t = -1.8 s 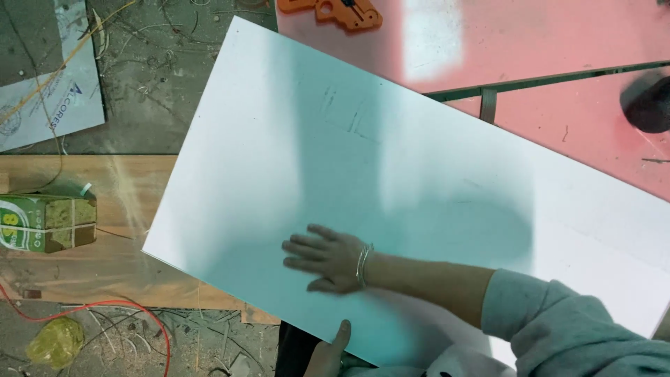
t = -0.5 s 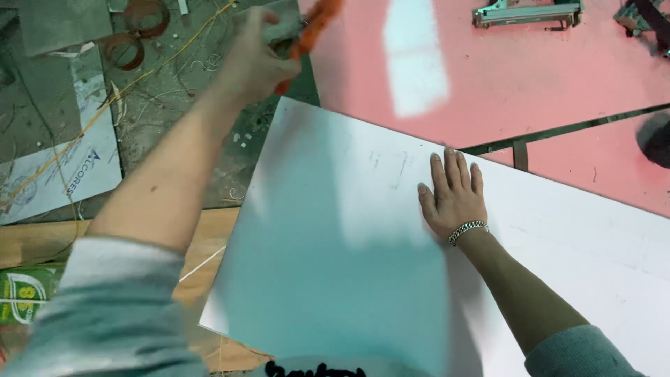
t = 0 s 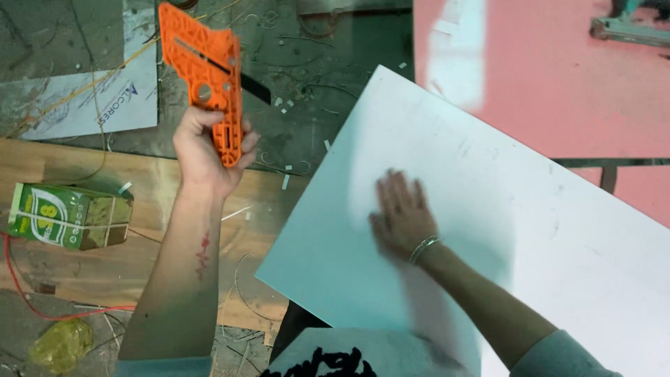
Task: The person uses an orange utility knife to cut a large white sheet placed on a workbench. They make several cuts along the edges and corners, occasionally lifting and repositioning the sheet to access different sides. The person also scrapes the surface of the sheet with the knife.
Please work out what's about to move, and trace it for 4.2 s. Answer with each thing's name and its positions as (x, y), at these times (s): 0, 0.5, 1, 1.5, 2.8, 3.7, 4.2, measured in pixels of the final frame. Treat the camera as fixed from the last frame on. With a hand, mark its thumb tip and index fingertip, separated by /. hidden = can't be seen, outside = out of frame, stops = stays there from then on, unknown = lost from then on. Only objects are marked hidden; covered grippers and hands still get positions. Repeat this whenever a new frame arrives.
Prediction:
orange utility knife: (209, 75) (194, 363) (219, 336) (220, 301) (245, 325) outside outside
left hand: (222, 113)/(231, 113) (206, 345)/(227, 343) (239, 305)/(264, 307) (239, 283)/(254, 273) (257, 297)/(278, 297) (387, 362)/(399, 359) (342, 346)/(356, 358)
right hand: (372, 220)/(378, 188) (529, 72)/(521, 65) (446, 228)/(441, 192) (442, 230)/(441, 187) (448, 225)/(441, 197) (449, 233)/(444, 207) unknown

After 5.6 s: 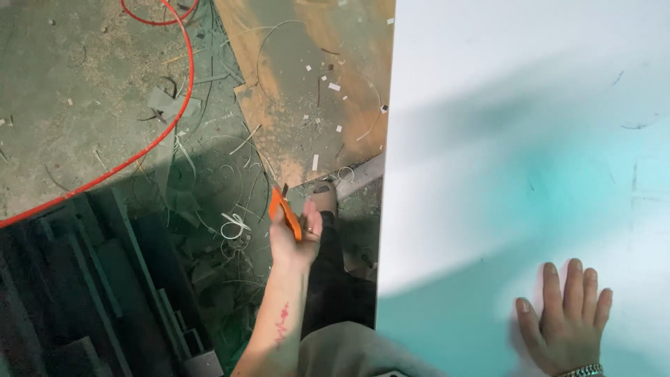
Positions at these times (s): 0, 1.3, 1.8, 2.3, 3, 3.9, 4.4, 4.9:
orange utility knife: (285, 213) outside outside (367, 4) (361, 120) (359, 254) (261, 261) (365, 120)
large white sheet: (534, 168) (534, 168) (534, 168) (534, 168) (534, 168) (534, 168) (534, 168) (508, 148)
left hand: (279, 206)/(293, 200) outside outside/(379, 16) (385, 31)/(389, 50) (379, 141)/(384, 138) (379, 279)/(371, 300) (261, 260)/(277, 246) (372, 140)/(382, 147)
right hand: (521, 302)/(550, 266) (525, 59)/(552, 32) (526, 57)/(563, 27) (528, 52)/(562, 23) (530, 53)/(564, 27) (522, 70)/(556, 47) (569, 181)/(604, 162) (654, 336)/(668, 354)

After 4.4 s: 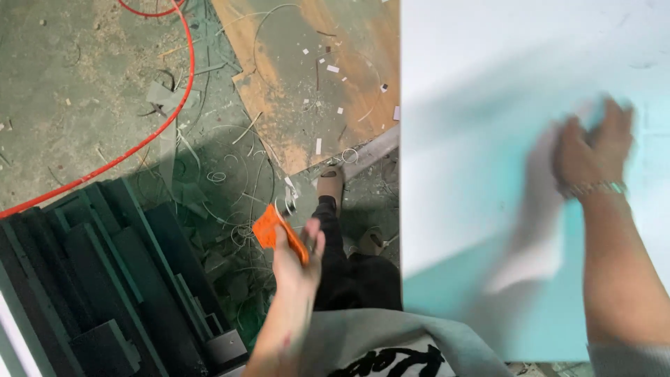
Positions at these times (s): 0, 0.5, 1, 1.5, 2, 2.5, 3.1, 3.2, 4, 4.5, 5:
orange utility knife: (278, 231) (375, 78) (376, 55) outside outside outside outside outside outside outside outside
large white sheet: (539, 136) (538, 117) (529, 107) (526, 103) (540, 77) (537, 58) (478, 61) stops
left hand: (279, 229)/(293, 217) (383, 96)/(391, 105) (385, 73)/(370, 111) (391, 12)/(375, 48) outside outside outside/(296, 4) outside/(304, 12) outside outside outside
right hand: (576, 125)/(609, 104) (667, 270)/outside outside/(660, 299) (634, 296)/(587, 308) unknown

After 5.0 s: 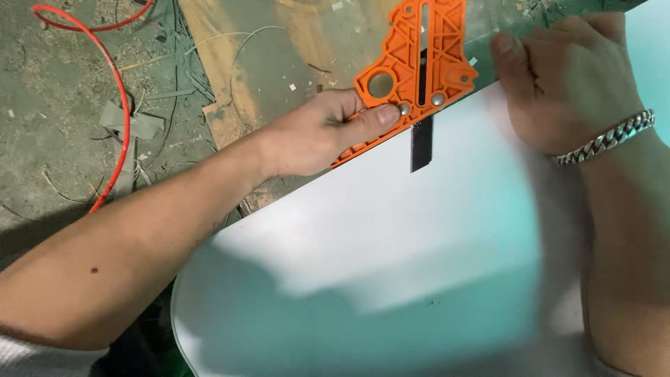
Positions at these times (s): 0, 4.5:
orange utility knife: (417, 63) (302, 114)
left hand: (392, 113)/(356, 141) (275, 170)/(282, 185)

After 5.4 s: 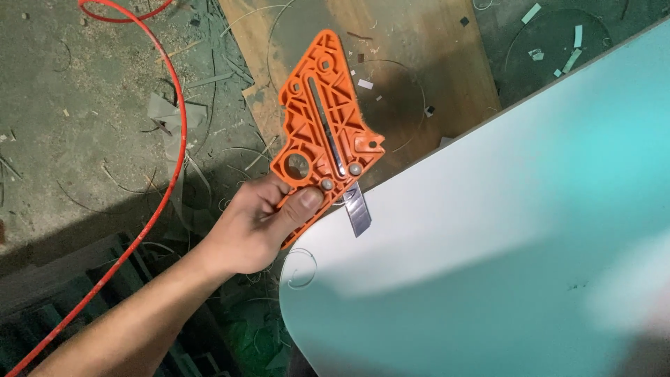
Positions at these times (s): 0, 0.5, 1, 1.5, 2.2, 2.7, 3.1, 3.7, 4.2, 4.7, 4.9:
orange utility knife: (325, 131) (257, 187) (238, 272) (217, 271) (223, 332) outside outside outside outside outside outside
left hand: (316, 184)/(315, 220) (270, 237)/(279, 268) (281, 302)/(290, 322) (257, 296)/(275, 291) (262, 336)/(285, 340) outside outside outside outside outside outside

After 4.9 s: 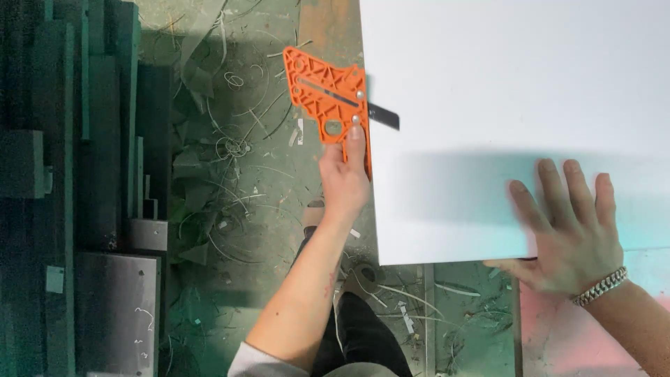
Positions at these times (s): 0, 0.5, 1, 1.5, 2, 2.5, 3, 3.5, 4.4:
orange utility knife: (332, 102) (343, 219) (288, 280) (223, 146) outside outside outside outside outside
left hand: (355, 129)/(361, 152) (368, 251)/(382, 246) (300, 291)/(321, 285) (239, 160)/(269, 174) outside outside outside outside outside
right hand: (486, 266)/(516, 182) (490, 264)/(523, 183) (493, 260)/(521, 177) (359, 255)/(348, 207) (355, 75)/(342, 20) outside outside outside outside

